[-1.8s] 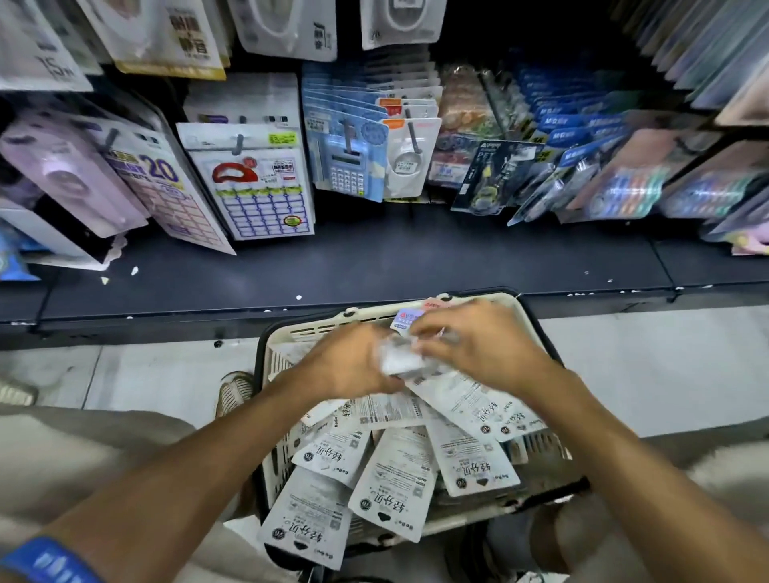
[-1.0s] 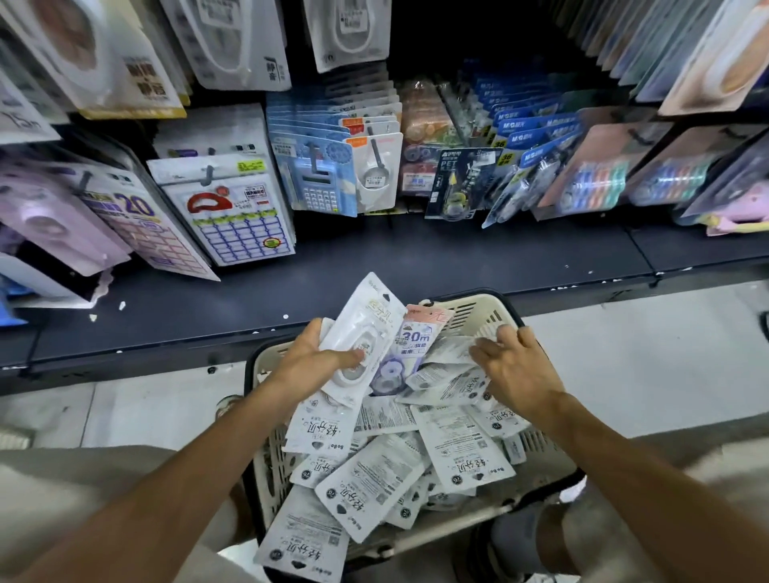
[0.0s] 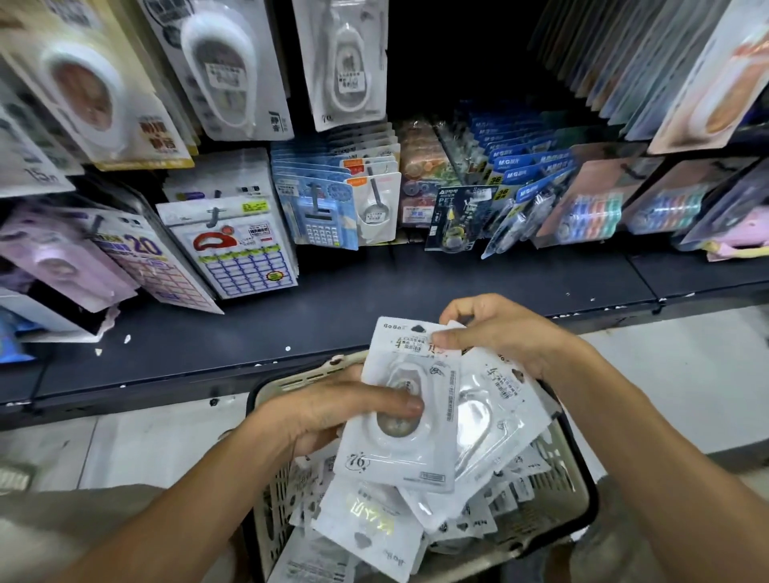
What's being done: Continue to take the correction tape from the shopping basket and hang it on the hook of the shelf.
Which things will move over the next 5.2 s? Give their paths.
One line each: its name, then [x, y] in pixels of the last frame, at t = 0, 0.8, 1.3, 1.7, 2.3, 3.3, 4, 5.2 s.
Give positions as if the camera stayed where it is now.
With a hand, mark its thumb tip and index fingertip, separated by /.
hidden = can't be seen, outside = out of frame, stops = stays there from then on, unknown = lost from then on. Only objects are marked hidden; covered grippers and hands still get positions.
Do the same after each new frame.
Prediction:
white correction tape pack: [375, 511] [328, 491] [320, 476] [371, 490] [350, 481] [392, 372] [97, 173] [184, 197]
white correction tape pack: hidden hidden hidden hidden hidden [332, 253] outside hidden
white correction tape pack: [402, 403] [366, 415] [353, 403] [373, 372] [365, 368] [377, 246] outside outside
white correction tape pack: hidden [430, 436] [430, 404] [395, 411] [385, 414] [398, 297] hidden hidden
white correction tape pack: hidden [516, 476] [516, 476] [516, 476] [488, 477] [470, 244] outside outside
left hand: [413, 419]/[429, 397] [382, 443]/[380, 423] [370, 425]/[367, 408] [390, 372]/[398, 397] [394, 411]/[386, 394] [406, 294]/[385, 272] [92, 36]/outside outside
right hand: [427, 347]/[436, 340] [525, 445]/[485, 412] [474, 393]/[451, 377] [457, 382]/[418, 357] [497, 477]/[469, 451] [471, 237]/[521, 204] [385, 66]/[389, 23] [275, 82]/[338, 17]

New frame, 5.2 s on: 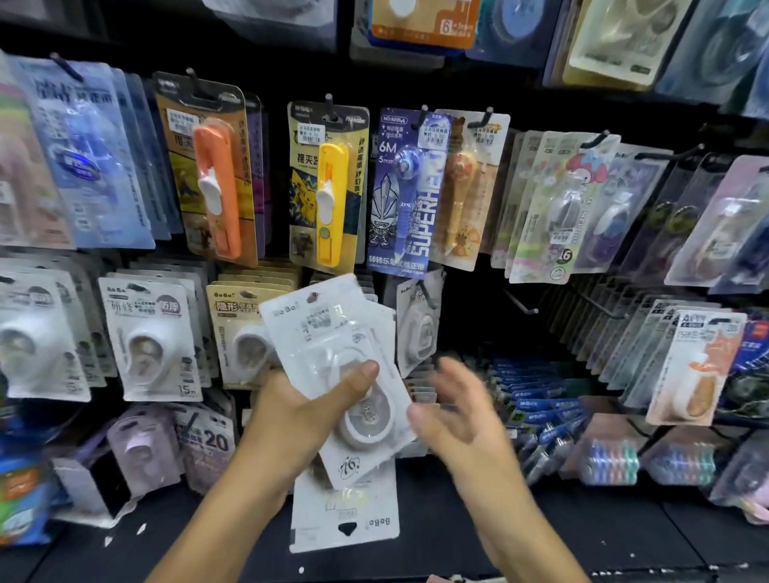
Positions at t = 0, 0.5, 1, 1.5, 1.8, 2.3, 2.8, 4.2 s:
white correction tape pack: [345, 481] [333, 458] [347, 464] [361, 445] [336, 408] [371, 394] [411, 404] [415, 320]
white correction tape pack: [367, 355] [331, 352] [351, 358] [408, 362] [447, 373] [419, 312] [419, 312] hidden
white correction tape pack: [342, 379] [455, 374] [443, 374] [422, 298] [422, 298] hidden hidden hidden
left hand: [374, 369]/[366, 343] [343, 377]/[354, 341] [354, 387]/[374, 351] [389, 390]/[361, 318] [339, 362]/[326, 308] [366, 380]/[325, 322] [381, 396]/[385, 385] [358, 384]/[355, 318]
right hand: [401, 405]/[431, 356] [466, 377]/[467, 375] [460, 380]/[451, 363] [422, 381]/[432, 366] [462, 391]/[460, 366] [420, 416]/[421, 391] [409, 405]/[430, 357] [423, 339]/[430, 307]

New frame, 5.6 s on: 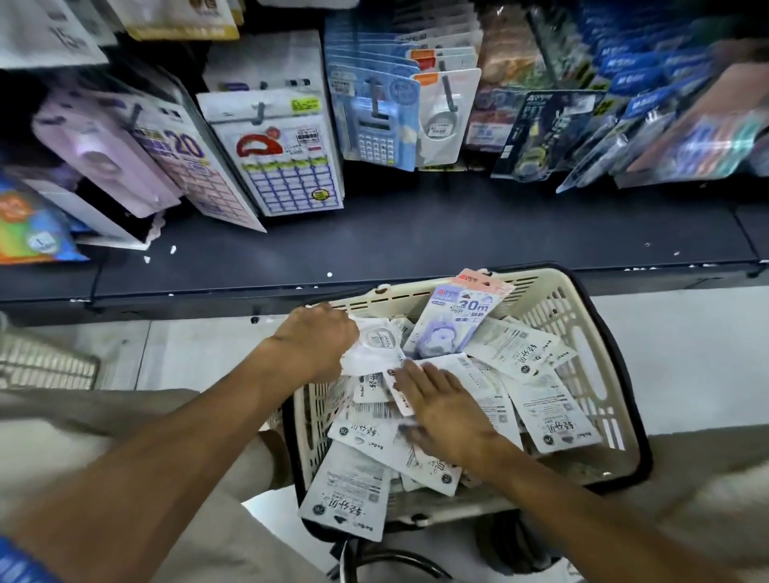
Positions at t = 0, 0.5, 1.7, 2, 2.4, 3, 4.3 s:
white correction tape pack: [375, 345] [374, 340] [375, 376] [368, 363] [363, 352] hidden hidden
white correction tape pack: hidden hidden [367, 276] [366, 267] [369, 260] [422, 232] outside
white correction tape pack: hidden hidden hidden hidden [422, 372] [433, 310] [340, 75]
white correction tape pack: hidden hidden hidden hidden [462, 360] [504, 354] [533, 93]
purple 30m correction tape pack: [451, 320] [451, 320] [451, 320] [451, 320] [441, 303] hidden [523, 279]
left hand: [327, 350]/[342, 335] [329, 348]/[344, 332] [384, 305]/[360, 207] [388, 294]/[394, 243] [390, 289]/[401, 253] [411, 216]/[430, 277] [389, 29]/outside
right hand: [411, 431]/[404, 370] [433, 385]/[419, 358] [506, 434]/[463, 399] [465, 424]/[455, 383] [456, 429]/[418, 414] [529, 323]/[521, 301] outside

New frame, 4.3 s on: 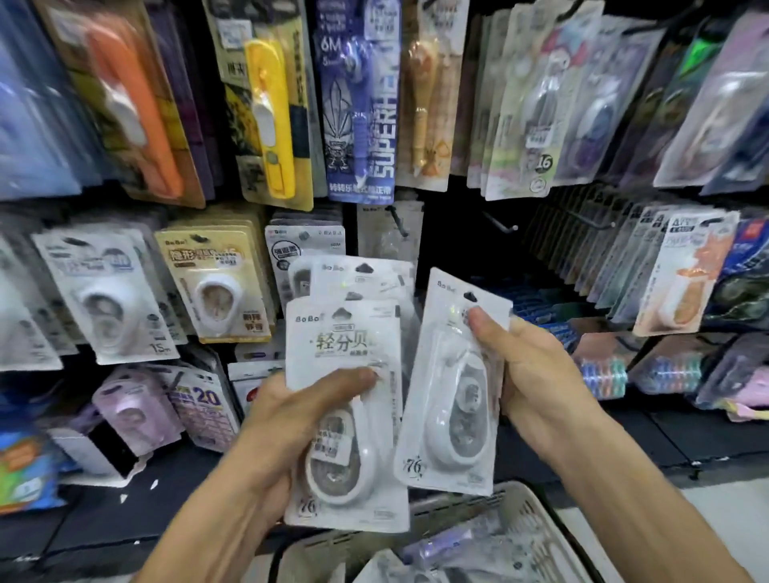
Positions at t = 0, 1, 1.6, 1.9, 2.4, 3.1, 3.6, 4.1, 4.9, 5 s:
white correction tape pack: hidden hidden [185, 256] [256, 274] [358, 302] [342, 291] [419, 293] [398, 275] hidden hidden
white correction tape pack: hidden hidden hidden [279, 269] [274, 244] [306, 262] [324, 273] [310, 261] [402, 266] [402, 237]
white correction tape pack: [363, 319] [273, 249] [257, 258] [361, 301] [419, 288] [389, 233] hidden hidden hidden hidden
white correction tape pack: [346, 415] [254, 346] [241, 350] [297, 376] [273, 349] [289, 382] [265, 362] [265, 330] [310, 264] [318, 256]
white correction tape pack: [454, 382] [360, 328] [402, 273] [402, 273] hidden hidden hidden hidden hidden hidden
left hand: [371, 405]/[365, 368] [303, 341]/[301, 306] [287, 334]/[285, 303] [357, 374]/[351, 340] [333, 359]/[325, 317] [360, 387]/[360, 348] [328, 348]/[320, 321] [320, 319]/[298, 285] [349, 249]/[347, 232] [366, 239]/[362, 229]
right hand: [468, 310]/[452, 311] [338, 324]/[343, 305] [434, 295]/[459, 274] [382, 311]/[362, 307] [443, 259]/[446, 273] [381, 283]/[381, 284] [438, 250]/[427, 256] [411, 243]/[434, 243] [398, 263]/[403, 236] [370, 288]/[391, 259]

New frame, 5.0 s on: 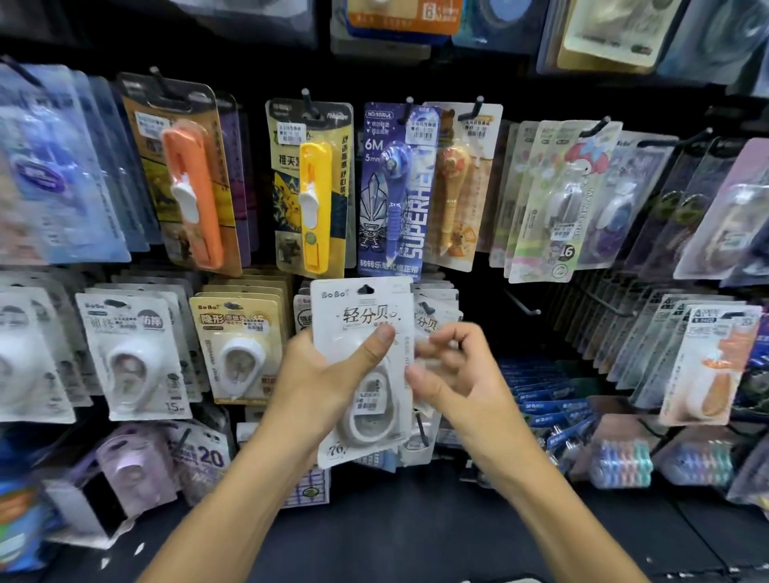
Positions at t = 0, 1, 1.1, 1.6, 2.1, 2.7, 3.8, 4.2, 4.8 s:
white correction tape pack: [364, 370] [414, 342] [427, 333] [406, 328] stops
left hand: [398, 333]/[393, 317] [371, 389]/[357, 317] [366, 400]/[354, 335] outside outside outside outside outside outside
right hand: [398, 376]/[417, 345] [415, 357]/[421, 315] [429, 378]/[439, 324] outside outside outside outside outside outside

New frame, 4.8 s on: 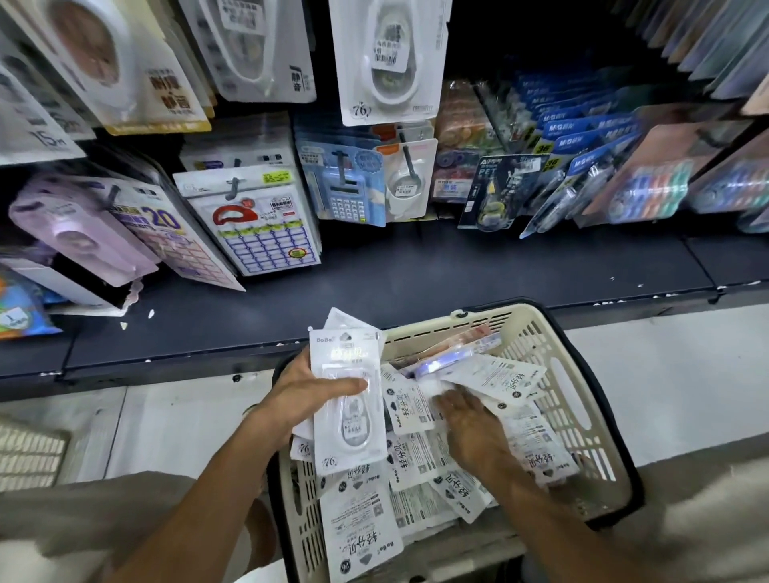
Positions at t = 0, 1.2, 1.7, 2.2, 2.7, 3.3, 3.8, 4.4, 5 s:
white correction tape pack: [315, 415] [348, 117] [360, 114] [393, 62] [415, 156] [390, 189] [396, 7] outside [449, 28]
white correction tape pack: [354, 343] hidden hidden outside outside [553, 53] outside outside outside
white correction tape pack: [348, 399] outside outside outside outside outside outside hidden hidden
white correction tape pack: [447, 397] outside outside outside hidden hidden hidden hidden hidden
left hand: [364, 388]/[347, 358] outside outside outside [522, 66]/outside [481, 87]/[461, 12] outside outside outside
right hand: [450, 430]/[434, 395] outside [511, 31]/outside [678, 5]/outside [517, 62]/[505, 53] [601, 121]/[606, 123] outside/[676, 20] [668, 31]/[668, 39] [498, 115]/[498, 89]

